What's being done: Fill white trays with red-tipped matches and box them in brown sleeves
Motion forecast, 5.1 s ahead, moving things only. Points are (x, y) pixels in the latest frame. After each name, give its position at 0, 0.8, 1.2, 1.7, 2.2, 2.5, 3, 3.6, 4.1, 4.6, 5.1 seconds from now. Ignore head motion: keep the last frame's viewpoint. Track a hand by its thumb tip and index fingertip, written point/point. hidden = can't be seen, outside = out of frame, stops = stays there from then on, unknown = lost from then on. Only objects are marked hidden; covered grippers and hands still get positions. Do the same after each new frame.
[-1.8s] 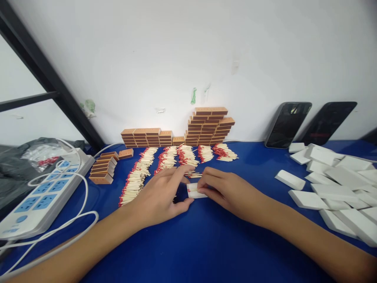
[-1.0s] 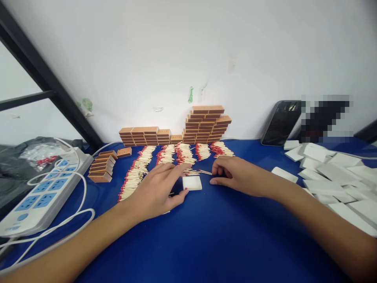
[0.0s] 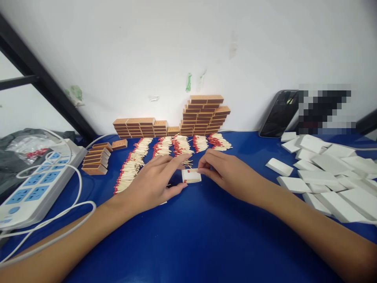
white matchbox tray: (191, 176) (180, 152) (183, 156) (184, 163) (185, 169) (192, 178) (181, 155) (181, 154) (180, 155) (182, 162) (191, 179)
red-tipped match: hidden (187, 166) (191, 169) (198, 160) (194, 164) (191, 179) hidden hidden hidden hidden hidden
red-tipped match: hidden (189, 174) (189, 174) (189, 174) (189, 174) (188, 174) (187, 174) (186, 175) (186, 174) (193, 162) (186, 177)
left hand: (184, 183)/(190, 156) (175, 160)/(172, 137) (179, 165)/(176, 141) (180, 171)/(182, 147) (180, 174)/(186, 162) (184, 181)/(192, 172) (177, 162)/(179, 153) (177, 161)/(179, 151) (177, 161)/(179, 151) (178, 167)/(181, 157) (185, 183)/(189, 177)
right hand: (201, 168)/(203, 171) (193, 172)/(197, 168) (198, 169)/(200, 172) (204, 159)/(206, 162) (199, 161)/(204, 163) (194, 174)/(197, 176) (191, 179)/(194, 179) (193, 173)/(190, 170) (194, 173)/(195, 175) (201, 160)/(201, 163) (192, 176)/(193, 180)

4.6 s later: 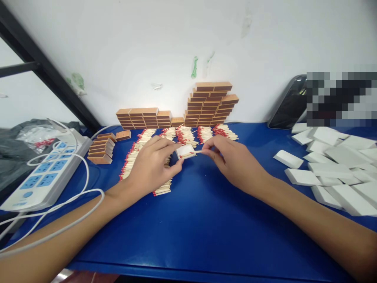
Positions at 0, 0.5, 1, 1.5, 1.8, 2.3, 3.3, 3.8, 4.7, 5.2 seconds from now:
white matchbox tray: (186, 153) (194, 169) (193, 168) (194, 168) (195, 170) (195, 167) (195, 167) (197, 169) (196, 168) (195, 166)
red-tipped match: (197, 153) (189, 167) hidden hidden hidden hidden hidden hidden hidden hidden
red-tipped match: hidden hidden hidden hidden hidden hidden (219, 139) (207, 148) hidden hidden
left hand: (182, 158)/(185, 148) (189, 173)/(193, 168) (188, 172)/(195, 161) (188, 172)/(197, 159) (189, 174)/(199, 162) (189, 171)/(196, 158) (189, 172)/(197, 158) (191, 173)/(198, 160) (191, 173)/(198, 156) (190, 172)/(196, 156)
right hand: (205, 151)/(206, 154) (196, 167)/(196, 170) (201, 167)/(199, 169) (200, 169)/(200, 170) (195, 171)/(200, 173) (207, 152)/(210, 148) (220, 140)/(218, 140) (212, 147)/(213, 149) (201, 160)/(203, 162) (210, 147)/(209, 144)

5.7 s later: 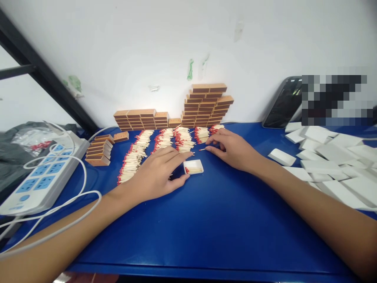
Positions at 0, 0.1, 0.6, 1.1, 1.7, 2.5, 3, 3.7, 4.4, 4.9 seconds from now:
red-tipped match: (203, 149) (203, 148) (203, 149) (197, 152) (193, 165) hidden hidden hidden hidden hidden
red-tipped match: hidden hidden hidden hidden hidden hidden (203, 145) (203, 148) (196, 155) hidden
right hand: (207, 147)/(207, 146) (207, 147)/(206, 145) (207, 147)/(206, 147) (206, 149)/(207, 153) (198, 163)/(197, 165) (209, 145)/(205, 144) (208, 146)/(206, 146) (206, 149)/(209, 152) (202, 155)/(205, 157) (197, 157)/(202, 160)

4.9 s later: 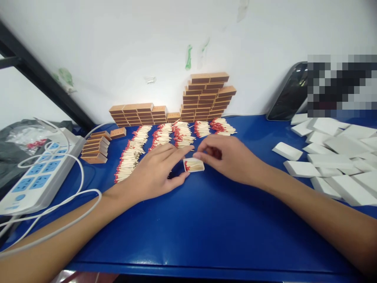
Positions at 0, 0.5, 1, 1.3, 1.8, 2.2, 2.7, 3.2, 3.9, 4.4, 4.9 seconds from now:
red-tipped match: hidden (206, 139) (205, 141) (205, 141) (199, 141) (194, 148) (190, 158) (189, 160) hidden hidden hidden
left hand: (186, 170)/(195, 148) (186, 169)/(194, 150) (186, 169)/(194, 149) (186, 169)/(193, 149) (186, 168)/(193, 145) (185, 167)/(190, 149) (183, 166)/(185, 144) (184, 167)/(187, 142) stops
right hand: (197, 153)/(202, 157) (208, 140)/(206, 136) (208, 140)/(210, 143) (209, 139)/(210, 143) (206, 141)/(208, 145) (196, 149)/(202, 154) (194, 160)/(198, 162) (197, 158)/(197, 163) (204, 146)/(203, 146) (209, 141)/(212, 142) (208, 143)/(214, 146)

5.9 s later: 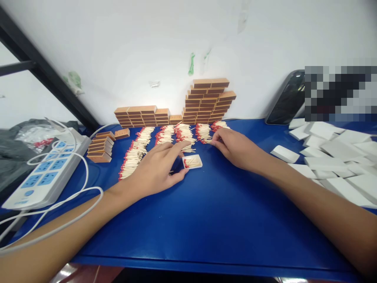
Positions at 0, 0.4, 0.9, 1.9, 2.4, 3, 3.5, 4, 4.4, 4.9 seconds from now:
red-tipped match: (207, 141) (208, 144) (209, 147) (207, 147) (207, 148) (207, 149) (192, 160) (192, 161) hidden hidden
right hand: (213, 141)/(216, 145) (211, 143)/(211, 144) (214, 139)/(211, 145) (208, 147)/(211, 150) (209, 149)/(215, 154) (212, 149)/(218, 155) (198, 161)/(202, 166) (199, 161)/(200, 165) (199, 161)/(199, 166) (205, 147)/(205, 148)

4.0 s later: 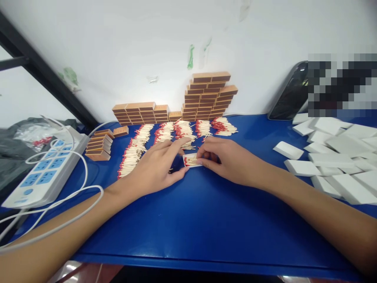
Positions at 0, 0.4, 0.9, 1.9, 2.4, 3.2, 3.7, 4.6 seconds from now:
red-tipped match: hidden hidden (203, 142) (201, 143) (198, 145) (193, 159) hidden hidden
right hand: (199, 159)/(200, 163) (199, 159)/(199, 164) (205, 145)/(206, 146) (207, 137)/(210, 144) (204, 142)/(207, 149) (197, 160)/(197, 162) (199, 159)/(197, 161) (211, 147)/(214, 150)

